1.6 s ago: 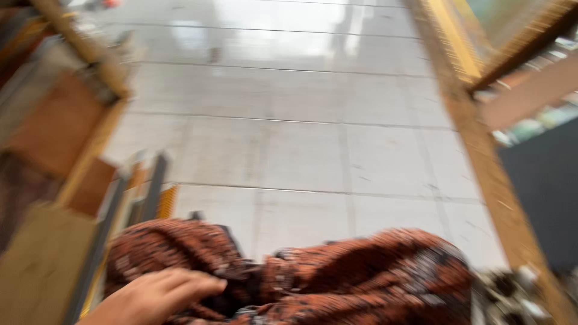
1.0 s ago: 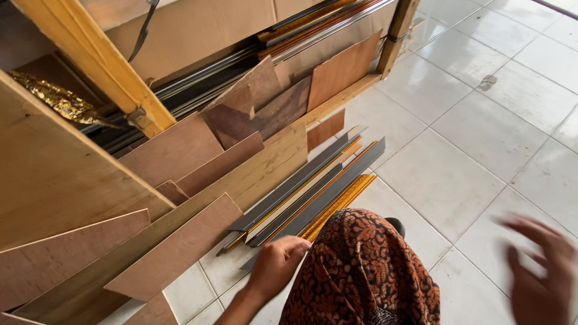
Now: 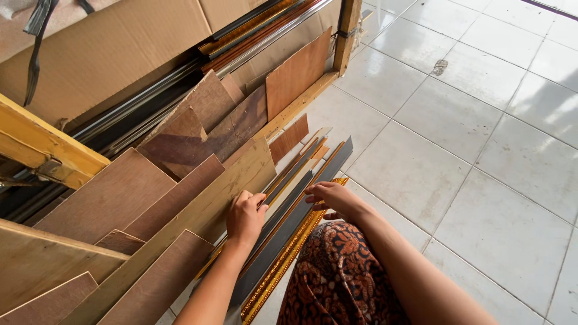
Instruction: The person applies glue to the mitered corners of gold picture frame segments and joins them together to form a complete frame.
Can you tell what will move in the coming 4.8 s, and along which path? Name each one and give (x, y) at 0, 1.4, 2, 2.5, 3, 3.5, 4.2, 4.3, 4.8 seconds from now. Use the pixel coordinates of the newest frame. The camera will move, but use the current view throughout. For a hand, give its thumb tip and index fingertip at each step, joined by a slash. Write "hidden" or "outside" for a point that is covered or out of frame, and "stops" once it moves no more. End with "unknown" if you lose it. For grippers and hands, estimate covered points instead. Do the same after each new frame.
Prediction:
short gold frame molding: (294, 248) (466, 222) (473, 231) stops
short gold frame molding: hidden (354, 210) (330, 213) (327, 206) (330, 216) (330, 205) (441, 130) (472, 129) (432, 209)
left hand: (265, 209)/(263, 198) (420, 205)/(416, 200) (322, 219)/(312, 215) (307, 226)/(297, 227) (292, 232)/(288, 218) (307, 236)/(303, 229) (422, 146)/(417, 149) (460, 147)/(452, 145) (443, 239)/(424, 227)
right hand: (310, 188)/(305, 191) (481, 288)/(497, 278) (329, 226)/(320, 208) (348, 190)/(344, 184) (342, 203)/(338, 199) (355, 187)/(356, 178) (433, 184)/(410, 184) (487, 202)/(453, 202) (503, 264)/(498, 261)

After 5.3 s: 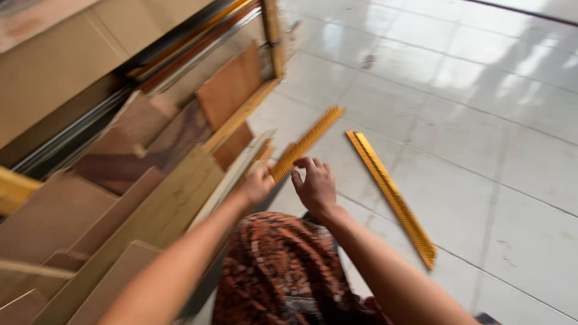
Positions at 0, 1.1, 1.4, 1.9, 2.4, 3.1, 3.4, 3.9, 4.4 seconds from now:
short gold frame molding: (391, 196) (391, 196) (391, 196) (391, 196) (348, 161) (285, 166) (282, 168) (437, 145) (528, 200)
short gold frame molding: (298, 152) (282, 191) (282, 191) (282, 191) (282, 191) (248, 184) (262, 184) (300, 167) (300, 167)
long gold frame molding: hidden (331, 150) (321, 146) (299, 154) (309, 143) (282, 123) (294, 127) (399, 66) (393, 198)
left hand: (279, 178)/(279, 167) (266, 198)/(256, 187) (267, 192)/(264, 185) (265, 210)/(252, 204) (279, 201)/(267, 190) (253, 168)/(244, 160) (272, 169)/(264, 164) (374, 135)/(358, 125) (344, 186)/(348, 175)
right hand: (294, 174)/(296, 165) (372, 156)/(368, 130) (337, 179)/(342, 164) (335, 184)/(346, 169) (349, 158)/(353, 165) (280, 178)/(284, 179) (277, 167)/(286, 175) (429, 175)/(428, 182) (500, 229)/(513, 236)

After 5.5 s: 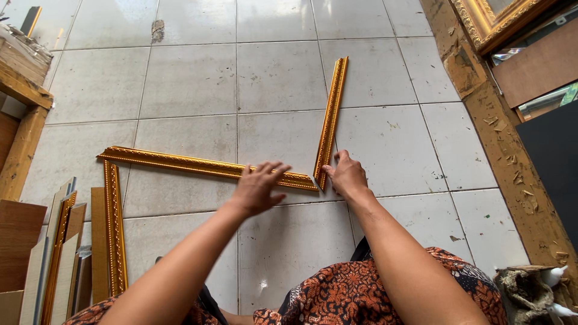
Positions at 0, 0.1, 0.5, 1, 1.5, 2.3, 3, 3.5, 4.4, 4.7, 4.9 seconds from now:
long gold frame molding: (208, 167) (208, 166) (211, 157) (214, 148) stops
small white glue bottle: (560, 309) (560, 309) (560, 309) (560, 309) (573, 314) outside (333, 210) (278, 208) outside (557, 258) outside
small white glue bottle: (553, 274) (553, 274) (553, 274) (553, 274) (553, 274) (553, 274) (553, 274) (553, 274) (556, 277) (555, 277) outside
left hand: (282, 196)/(290, 168) (287, 193)/(296, 175) (284, 187)/(293, 175) (301, 196)/(316, 177) (559, 310)/(567, 288) (518, 308)/(522, 284) (346, 202)/(353, 194) (279, 197)/(295, 184) outside outside outside
right hand: (327, 164)/(338, 157) (324, 167)/(331, 169) (316, 170)/(321, 175) (332, 177)/(334, 176) (552, 249)/(549, 237) outside (354, 190)/(348, 190) (304, 181)/(307, 210) outside (575, 274)/(571, 274) outside

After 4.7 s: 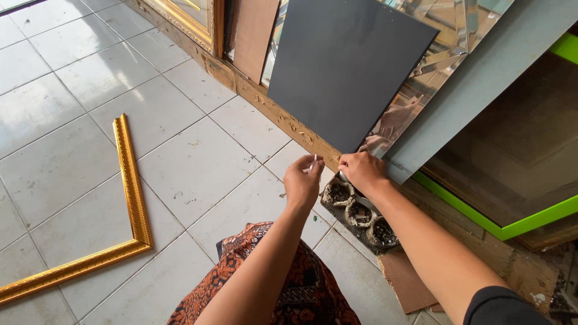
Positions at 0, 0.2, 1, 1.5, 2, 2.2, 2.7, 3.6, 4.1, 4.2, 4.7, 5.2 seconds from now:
small white glue bottle: (312, 168) (320, 171) (323, 171) (329, 167) (335, 169) (336, 171) (326, 179) (344, 175) stops
small white glue bottle: (343, 173) (336, 166) (337, 168) (352, 171) (347, 177) (346, 177) (345, 177) (366, 183) (366, 187) (370, 191) (387, 230) (383, 258)
metal cutter blade: hidden hidden hidden hidden hidden hidden hidden hidden hidden hidden (416, 233) (407, 250)
left hand: (321, 164)/(320, 157) (329, 164)/(330, 159) (336, 162)/(334, 159) (327, 165)/(330, 157) (335, 162)/(322, 157) (338, 164)/(325, 158) (329, 182)/(330, 172) (341, 179)/(352, 171) (368, 187)/(367, 182) (374, 189)/(372, 183) (394, 238)/(388, 232) (383, 262)/(380, 258)
right hand: (340, 166)/(341, 168) (339, 155)/(334, 153) (327, 176)/(330, 157) (348, 173)/(348, 165) (356, 167)/(354, 162) (357, 185)/(355, 182) (346, 178)/(342, 173) (376, 177)/(371, 175) (370, 199)/(372, 202) (372, 208)/(377, 210) (408, 234)/(413, 242) (407, 260)/(415, 249)

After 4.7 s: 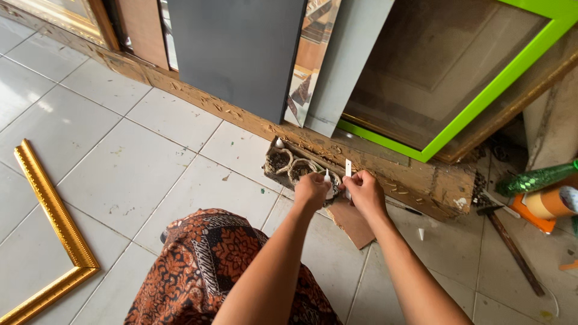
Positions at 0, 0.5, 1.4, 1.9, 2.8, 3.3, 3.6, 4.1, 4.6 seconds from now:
small white glue bottle: (327, 181) (330, 207) (330, 204) (329, 204) (278, 153) (71, 273) outside outside (1, 315)
metal cutter blade: (349, 176) (345, 193) hidden hidden hidden (151, 216) (128, 225) (82, 255) (82, 255)
left hand: (334, 187)/(329, 183) (330, 211)/(328, 207) (333, 207)/(328, 204) (333, 206)/(330, 201) (277, 152)/(274, 147) (70, 276)/(63, 266) outside outside/(21, 319) outside
right hand: (341, 179)/(348, 184) (346, 202)/(353, 191) (340, 201)/(333, 196) (337, 200)/(331, 200) (284, 193)/(283, 184) (165, 208)/(160, 203) (143, 213)/(137, 210) outside outside

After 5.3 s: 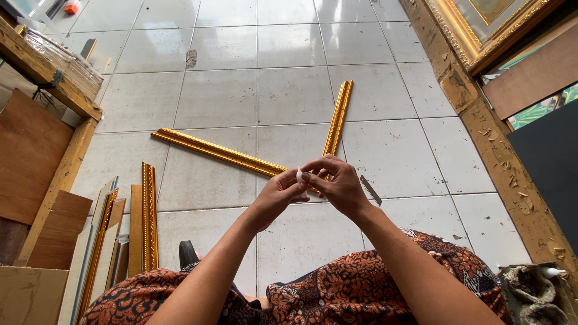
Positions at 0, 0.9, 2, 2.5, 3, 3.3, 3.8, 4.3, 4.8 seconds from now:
long gold frame molding: (237, 159) (237, 159) (237, 159) (237, 159) (237, 159) (237, 159) (237, 159) (222, 154) (219, 154)
small white glue bottle: (302, 180) (308, 186) (309, 188) (309, 191) (292, 178) (337, 159) (349, 163) stops
left hand: (309, 182)/(313, 169) (308, 189)/(320, 176) (307, 191)/(319, 179) (311, 196)/(319, 186) (306, 181)/(296, 174) (305, 173)/(300, 158) (301, 192)/(309, 170) (290, 184)/(288, 171) (287, 184)/(285, 173)
right hand: (303, 173)/(302, 166) (318, 175)/(315, 181) (312, 179)/(310, 179) (313, 182)/(316, 191) (295, 183)/(295, 178) (331, 164)/(337, 157) (345, 170)/(352, 164) (327, 173)/(327, 183) (310, 171)/(311, 180)

